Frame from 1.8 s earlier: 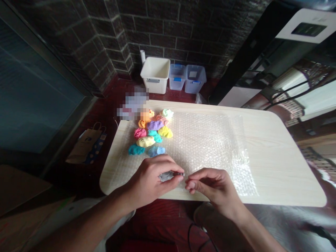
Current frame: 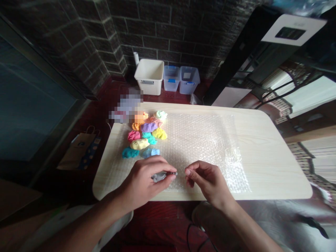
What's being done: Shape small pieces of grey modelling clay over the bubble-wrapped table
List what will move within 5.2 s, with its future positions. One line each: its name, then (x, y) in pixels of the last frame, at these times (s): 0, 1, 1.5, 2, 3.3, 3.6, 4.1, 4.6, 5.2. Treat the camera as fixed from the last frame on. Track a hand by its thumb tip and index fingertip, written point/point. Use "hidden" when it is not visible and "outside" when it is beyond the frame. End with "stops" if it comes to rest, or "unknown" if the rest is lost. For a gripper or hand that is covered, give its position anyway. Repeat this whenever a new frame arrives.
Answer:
left hand: (172, 174)/(177, 173) (172, 174)/(177, 174) (172, 173)/(177, 173) (172, 174)/(177, 173) (173, 175)/(177, 174) (174, 177)/(178, 177) (176, 179)/(179, 178) stops
right hand: (185, 170)/(186, 175) (185, 173)/(184, 174) (183, 179)/(185, 175) (185, 172)/(186, 175) (182, 180)/(185, 177) (184, 183)/(184, 176) (182, 184)/(183, 180) (180, 186)/(181, 181) (179, 184)/(180, 181)

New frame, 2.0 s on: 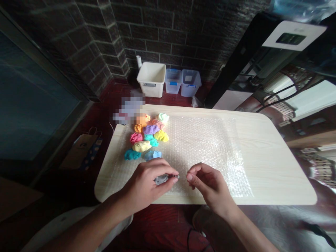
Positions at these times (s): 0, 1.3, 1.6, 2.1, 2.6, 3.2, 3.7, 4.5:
left hand: (174, 176)/(179, 176) (175, 177)/(179, 177) (176, 180)/(180, 180) (178, 182)/(181, 181) (176, 181)/(180, 182) (177, 182)/(181, 183) (178, 183)/(182, 185) (180, 187)/(182, 177)
right hand: (187, 175)/(188, 178) (183, 183)/(186, 180) (186, 186)/(185, 179) (184, 187)/(184, 183) (182, 189)/(183, 184) (181, 187)/(182, 184) (184, 187)/(182, 183) (186, 181)/(185, 182)

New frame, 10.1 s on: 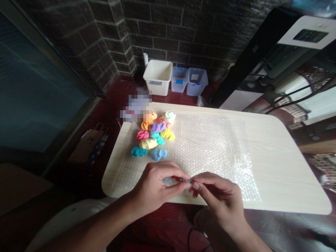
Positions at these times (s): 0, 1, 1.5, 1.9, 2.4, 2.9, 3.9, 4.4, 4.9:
large lump of grey clay: (169, 181) (168, 181) (168, 181) (167, 180) (168, 180) (169, 182) (167, 178) (176, 179) (175, 178)
beaded strip of grey clay: (186, 181) (189, 180) (191, 181) (190, 180) (188, 180) (188, 183) (192, 179) (195, 162) (196, 159)
left hand: (189, 184)/(191, 181) (187, 183)/(191, 179) (188, 184)/(192, 182) (187, 182)/(190, 180) (189, 184)/(190, 179) (191, 189)/(192, 185) (184, 174)/(187, 173) (176, 183)/(182, 178) (176, 179)/(179, 179)
right hand: (194, 187)/(191, 182) (194, 187)/(195, 181) (193, 189)/(194, 182) (194, 188)/(197, 176) (193, 191)/(195, 187) (195, 190)/(195, 190) (196, 185)/(196, 181) (201, 165)/(199, 164) (201, 161)/(198, 160)

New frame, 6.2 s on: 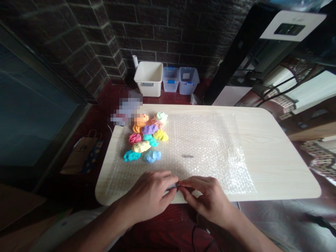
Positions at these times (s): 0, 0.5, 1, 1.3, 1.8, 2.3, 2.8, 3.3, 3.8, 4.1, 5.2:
large lump of grey clay: (172, 186) (170, 182) (172, 181) (173, 189) (172, 190) (174, 190) (174, 183) (172, 194) (172, 197) (172, 196) (167, 203)
left hand: (174, 187)/(174, 192) (180, 182)/(186, 179) (178, 185)/(180, 179) (183, 190)/(182, 177) (184, 185)/(182, 173) (183, 185)/(183, 174) (180, 183)/(182, 174) (181, 180)/(184, 171) (183, 185)/(185, 176) (181, 188)/(185, 180) (175, 185)/(177, 190)
right hand: (183, 190)/(174, 188) (186, 187)/(176, 185) (184, 184)/(177, 182) (185, 185)/(179, 182) (184, 183)/(179, 180) (187, 185)/(184, 183) (185, 179)/(184, 184) (185, 183)/(182, 179) (185, 186)/(183, 188) (182, 183)/(183, 188) (181, 185)/(184, 190)

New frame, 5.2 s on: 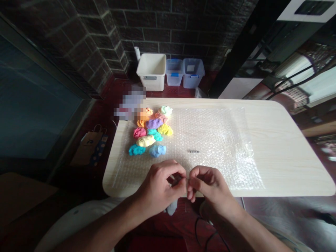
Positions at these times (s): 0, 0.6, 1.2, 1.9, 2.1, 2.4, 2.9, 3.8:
large lump of grey clay: (174, 197) (172, 185) (172, 175) (172, 165) hidden hidden hidden hidden
small pinch of grey clay: hidden (193, 167) (200, 161) (202, 168) (204, 176) hidden hidden hidden
left hand: (181, 180)/(184, 184) (184, 161)/(188, 161) (179, 165)/(187, 165) (180, 171)/(188, 164) (180, 169)/(187, 163) (180, 169)/(187, 163) (195, 157)/(197, 154) (193, 153)/(196, 154)
right hand: (188, 179)/(191, 184) (195, 170)/(191, 164) (200, 160)/(198, 166) (201, 173)/(205, 166) (198, 183)/(204, 176) (201, 172)/(204, 174) (218, 148)/(215, 149) (216, 148)/(211, 148)

